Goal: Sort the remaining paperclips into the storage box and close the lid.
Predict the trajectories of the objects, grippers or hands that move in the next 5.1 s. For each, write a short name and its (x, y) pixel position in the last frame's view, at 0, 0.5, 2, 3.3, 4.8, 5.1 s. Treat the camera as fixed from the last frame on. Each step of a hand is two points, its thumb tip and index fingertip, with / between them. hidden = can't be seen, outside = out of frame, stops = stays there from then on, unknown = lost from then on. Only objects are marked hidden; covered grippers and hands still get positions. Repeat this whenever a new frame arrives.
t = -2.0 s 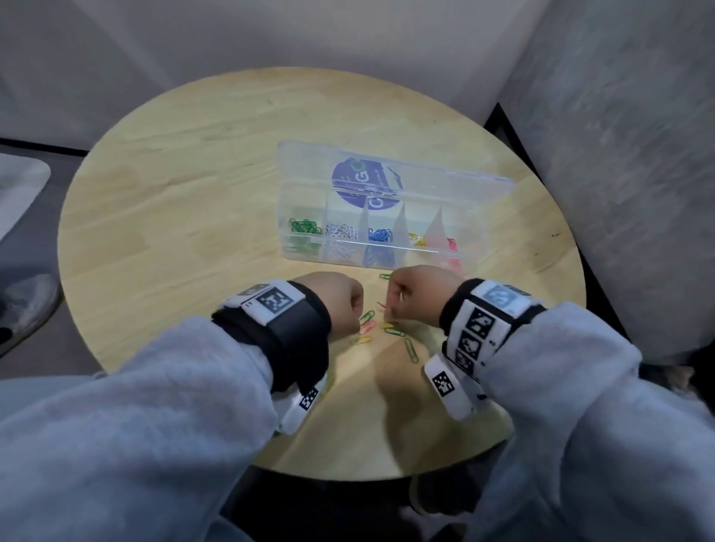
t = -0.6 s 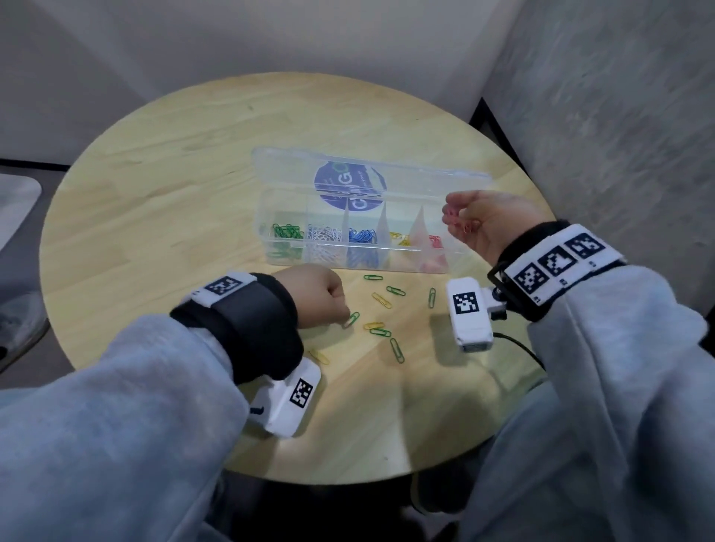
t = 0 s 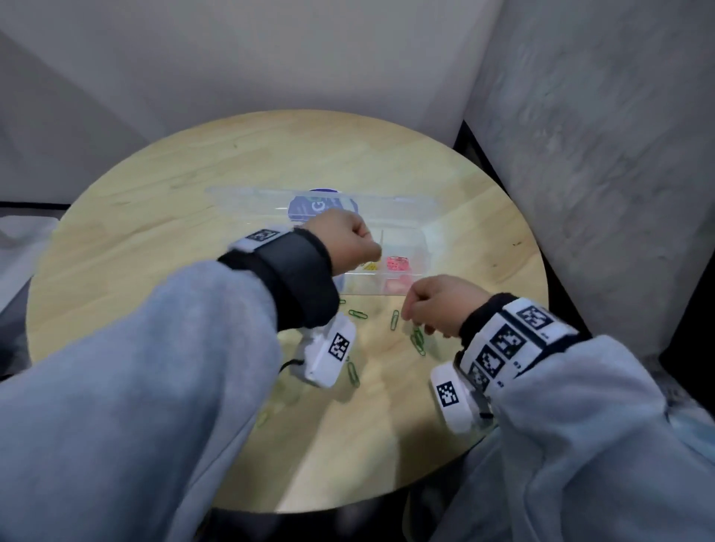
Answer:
yellow paperclip: (335, 349) (335, 349) (331, 361) (345, 315) hidden hidden
left hand: (377, 249)/(368, 250) (345, 245)/(365, 234) (269, 402)/(267, 385) (285, 384)/(290, 382) (203, 390)/(200, 372) (228, 379)/(217, 370)
right hand: (410, 306)/(401, 318) (394, 308)/(383, 317) (345, 366)/(345, 358) (344, 328)/(339, 329) (273, 394)/(266, 391) (313, 323)/(301, 331)

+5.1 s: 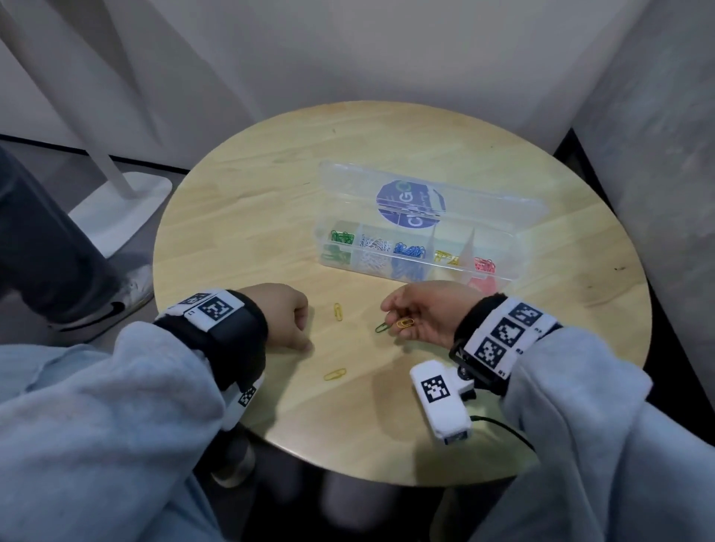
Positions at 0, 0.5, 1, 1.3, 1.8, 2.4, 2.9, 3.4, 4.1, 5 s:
yellow paperclip: (337, 312) (337, 312) (337, 312) (337, 312) (379, 315) (432, 319) hidden hidden hidden hidden
yellow paperclip: (334, 374) (342, 377) (384, 337) (409, 314) hidden hidden hidden hidden hidden hidden
yellow paperclip: hidden hidden (259, 318) (259, 318) hidden hidden (280, 280) (308, 287) hidden hidden
yellow paperclip: (404, 323) (400, 317) (400, 317) (400, 317) (400, 317) (400, 317) (436, 283) (477, 243) hidden hidden
bunch of yellow paperclips: hidden hidden (232, 235) (233, 256) hidden hidden (288, 282) (309, 289) hidden (455, 260)
left hand: (307, 341)/(299, 330) (310, 336)/(298, 333) (244, 222)/(239, 224) (257, 244)/(245, 243) (256, 319)/(266, 317) (307, 289)/(301, 287) (306, 274)/(298, 272) (322, 279)/(312, 277) (436, 235)/(428, 233) (359, 302)/(362, 293)
right hand: (394, 306)/(384, 310) (346, 381)/(334, 377) (386, 324)/(389, 322) (396, 303)/(395, 290) (325, 312)/(345, 309) (429, 308)/(408, 297) (410, 324)/(405, 321) (477, 256)/(471, 246) (489, 260)/(465, 252) (499, 348)/(490, 339)

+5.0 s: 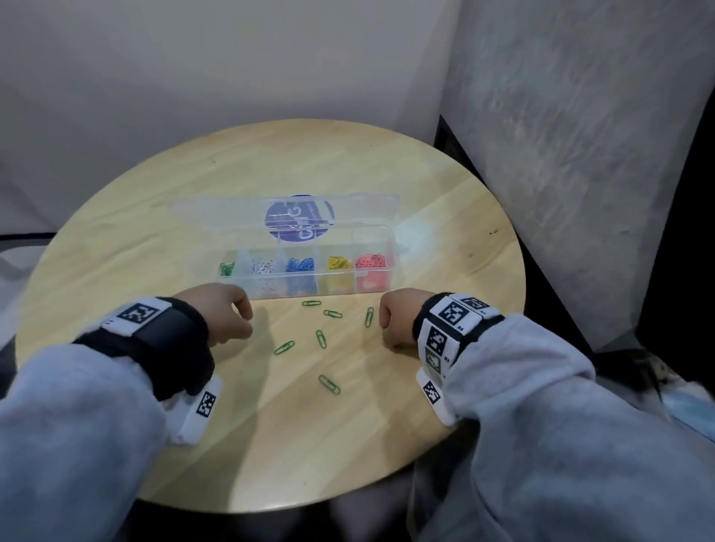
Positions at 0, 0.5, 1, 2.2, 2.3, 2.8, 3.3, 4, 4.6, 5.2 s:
green paperclip: (333, 314) (333, 314) (333, 314) (333, 314) (333, 314) (333, 314) (333, 314) (331, 321) (350, 311) (373, 298)
green paperclip: (369, 316) (369, 316) (369, 316) (376, 327) (376, 329) (366, 317) (382, 308) hidden hidden hidden
green paperclip: (284, 348) (287, 345) (290, 324) hidden hidden hidden hidden hidden hidden hidden
green paperclip: (321, 339) (321, 339) (321, 339) (311, 335) (305, 326) hidden hidden hidden hidden hidden
green paperclip: (382, 331) (381, 336) (372, 293) hidden hidden hidden hidden hidden hidden hidden
left hand: (249, 331)/(250, 321) (287, 349)/(281, 339) (287, 332)/(290, 319) (300, 338)/(299, 332) (292, 328)/(293, 316) (334, 388)/(336, 372) (303, 360)/(301, 360) (274, 291)/(266, 290) (289, 296)/(288, 301) (311, 310)/(312, 310)
right hand: (394, 336)/(390, 328) (389, 336)/(401, 337) (372, 302)/(366, 296) (398, 325)/(381, 319) (395, 327)/(382, 324) (378, 321)/(378, 319) (380, 300)/(367, 300) (347, 320)/(336, 317) (341, 340)/(347, 339) (377, 303)/(386, 295)

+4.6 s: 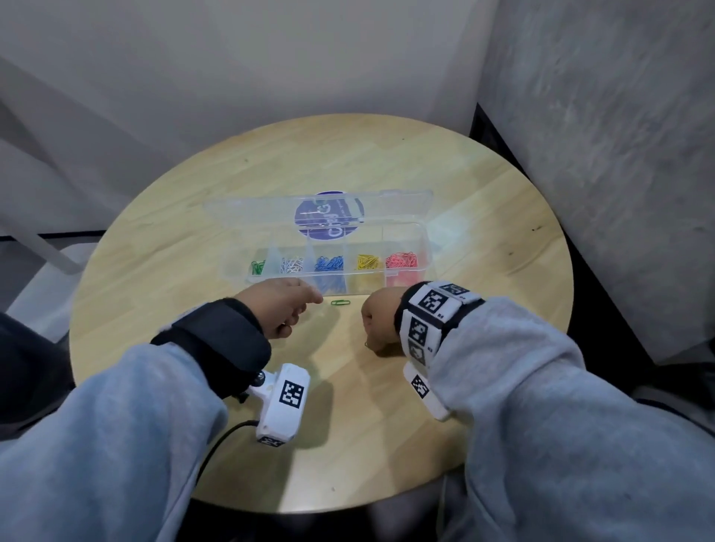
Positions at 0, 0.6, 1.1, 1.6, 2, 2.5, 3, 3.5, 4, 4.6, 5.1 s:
clear plastic storage box: (328, 248) (328, 248) (328, 248) (328, 248) (318, 272) (305, 292) (294, 298) (304, 308) (304, 311) (295, 319) (304, 307)
green paperclip: (340, 302) (345, 315) (261, 263) hidden hidden hidden hidden hidden hidden hidden hidden
green paperclip: (381, 312) (407, 300) (379, 309) (378, 286) hidden hidden hidden hidden hidden hidden hidden
left hand: (318, 296)/(318, 301) (340, 310)/(341, 310) (264, 272)/(253, 273) (241, 253)/(227, 229) (220, 307)/(223, 281) (207, 326)/(213, 287) (157, 264)/(171, 259) (248, 304)/(220, 256) (253, 344)/(233, 267) (225, 393)/(237, 271) (243, 345)/(244, 263)
right hand: (371, 342)/(377, 340) (408, 305)/(418, 297) (387, 309)/(366, 315) (387, 292)/(367, 294) (343, 286)/(324, 289) (218, 306)/(212, 284) (352, 244)/(374, 237) (361, 317)/(366, 272) (366, 338)/(390, 255) (362, 355)/(385, 250) (365, 335)/(380, 247)

